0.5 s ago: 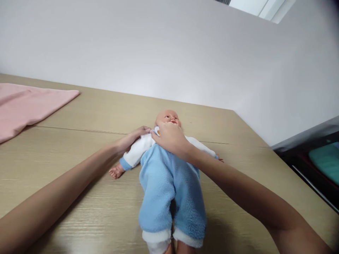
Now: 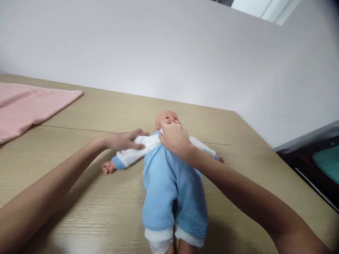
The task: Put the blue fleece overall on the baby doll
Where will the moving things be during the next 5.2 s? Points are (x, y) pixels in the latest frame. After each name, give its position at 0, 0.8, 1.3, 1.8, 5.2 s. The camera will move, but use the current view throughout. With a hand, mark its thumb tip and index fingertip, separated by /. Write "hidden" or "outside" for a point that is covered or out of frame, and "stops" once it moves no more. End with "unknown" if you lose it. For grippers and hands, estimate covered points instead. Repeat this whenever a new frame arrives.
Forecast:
baby doll: (167, 150) (173, 150) (174, 151) (175, 149) (181, 149)
left hand: (142, 151)/(146, 141) (149, 146)/(152, 135) (197, 153)/(196, 151) (206, 155)/(208, 156) (187, 137)/(191, 136)
right hand: (162, 132)/(162, 128) (202, 157)/(200, 150) (212, 163)/(211, 153) (207, 147)/(215, 139) unknown

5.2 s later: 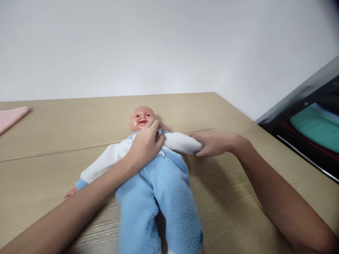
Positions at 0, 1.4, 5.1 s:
baby doll: (150, 152) (148, 155) (139, 133)
blue fleece overall: (156, 187) (157, 196) (133, 183)
left hand: (160, 134)/(164, 131) (199, 172)/(192, 161) unknown

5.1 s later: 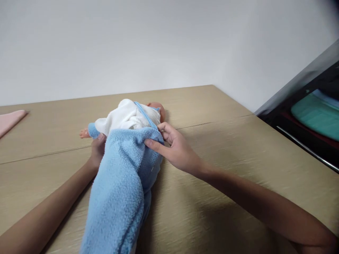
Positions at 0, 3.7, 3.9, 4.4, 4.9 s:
baby doll: (130, 131) hidden hidden hidden (137, 129)
blue fleece overall: (124, 180) (119, 177) (119, 177) (121, 176) (132, 178)
right hand: (144, 143)/(150, 135) (162, 159)/(167, 158) (162, 154)/(167, 152) (170, 144)/(173, 140) (163, 148)/(167, 126)

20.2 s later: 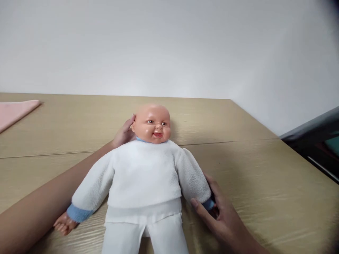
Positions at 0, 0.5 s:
left hand: (137, 113)/(154, 117) (142, 115)/(162, 123)

